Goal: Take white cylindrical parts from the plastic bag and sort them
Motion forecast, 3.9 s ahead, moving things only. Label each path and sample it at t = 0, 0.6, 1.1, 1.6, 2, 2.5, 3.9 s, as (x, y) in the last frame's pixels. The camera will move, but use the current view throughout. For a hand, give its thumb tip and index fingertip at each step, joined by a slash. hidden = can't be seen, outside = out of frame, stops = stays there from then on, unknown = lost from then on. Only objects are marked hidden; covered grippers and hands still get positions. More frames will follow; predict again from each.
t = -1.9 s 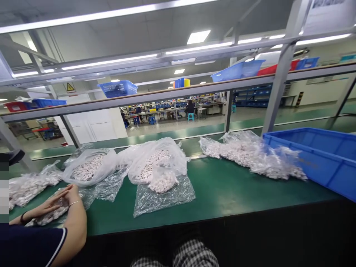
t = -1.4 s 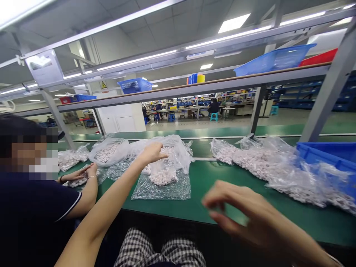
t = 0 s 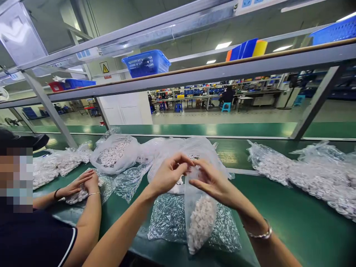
small clear bag of white parts: (200, 215) (202, 212) (200, 222) (194, 211) (192, 211) (193, 218) (189, 218)
right hand: (195, 178)/(189, 166) (185, 175)/(182, 175) (191, 168)/(187, 165) (192, 168)/(187, 162) (194, 163)/(188, 161) (186, 173)/(180, 167) (192, 183)/(186, 186)

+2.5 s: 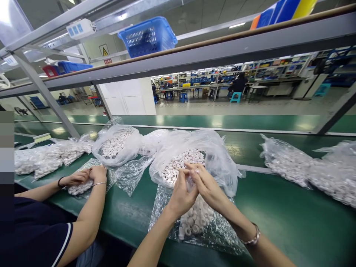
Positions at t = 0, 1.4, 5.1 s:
small clear bag of white parts: (196, 216) (191, 214) (344, 229)
left hand: (199, 180)/(193, 175) (184, 174)/(185, 171) (82, 169)/(92, 163)
right hand: (192, 172)/(184, 164) (197, 182)/(190, 184) unknown

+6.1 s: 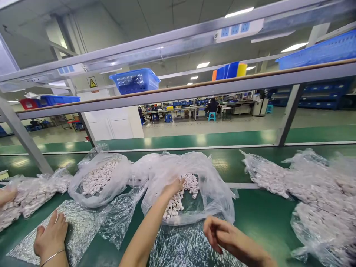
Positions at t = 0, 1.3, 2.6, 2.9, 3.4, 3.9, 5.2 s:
handful of white cylindrical parts: hidden (181, 205) (186, 250) (185, 250) (185, 252) (192, 263) (183, 246)
left hand: (45, 221)/(61, 210) (172, 195)/(179, 200) (185, 225)/(192, 230) (184, 225)/(191, 227) (184, 227)/(192, 232) (193, 231)/(202, 248) (179, 224)/(188, 227)
right hand: (212, 230)/(204, 232) (204, 216)/(202, 221) (196, 225)/(193, 220) (196, 226)/(197, 231) (194, 230)/(196, 235) (195, 237)/(194, 240) (197, 229)/(200, 232)

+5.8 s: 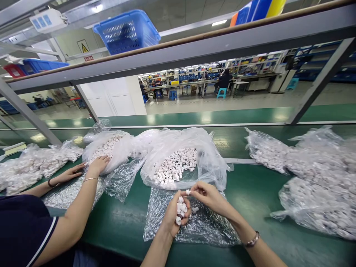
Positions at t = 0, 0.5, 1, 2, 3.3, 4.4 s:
handful of white cylindrical parts: (181, 209) (181, 210) (177, 207) (174, 201) stops
left hand: (181, 189)/(188, 196) (181, 189)/(188, 197) (175, 189)/(182, 193) (172, 188)/(174, 187) (167, 188)/(170, 183) (169, 188)/(175, 181)
right hand: (191, 191)/(192, 194) (186, 195)/(189, 197) (190, 191)/(192, 195) (184, 195)/(187, 201) (189, 193)/(189, 191) (183, 201)/(183, 197)

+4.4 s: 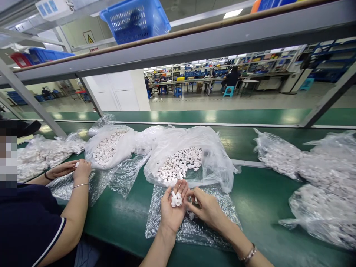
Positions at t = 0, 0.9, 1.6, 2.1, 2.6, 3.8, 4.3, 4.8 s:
right hand: (187, 201)/(187, 197) (192, 193)/(191, 192) (187, 203)/(187, 198) (185, 203)/(186, 195) (190, 197)/(190, 194) (189, 200)/(188, 195) (184, 205)/(184, 207) (185, 205)/(187, 206)

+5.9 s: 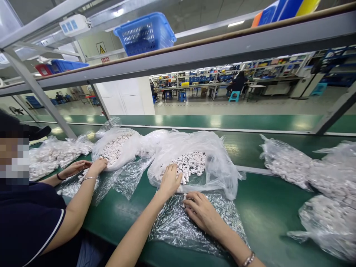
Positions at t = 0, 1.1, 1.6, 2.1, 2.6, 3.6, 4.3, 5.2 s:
handful of white cylindrical parts: hidden hidden (181, 174) (181, 190) (178, 195) (179, 209) (179, 207) (184, 210)
right hand: (188, 208)/(184, 205) (191, 205)/(187, 207) (195, 197)/(194, 193) (196, 196)/(191, 192) (195, 199)/(189, 195) (195, 196)/(195, 198) (195, 198)/(196, 199) (190, 204)/(189, 201)

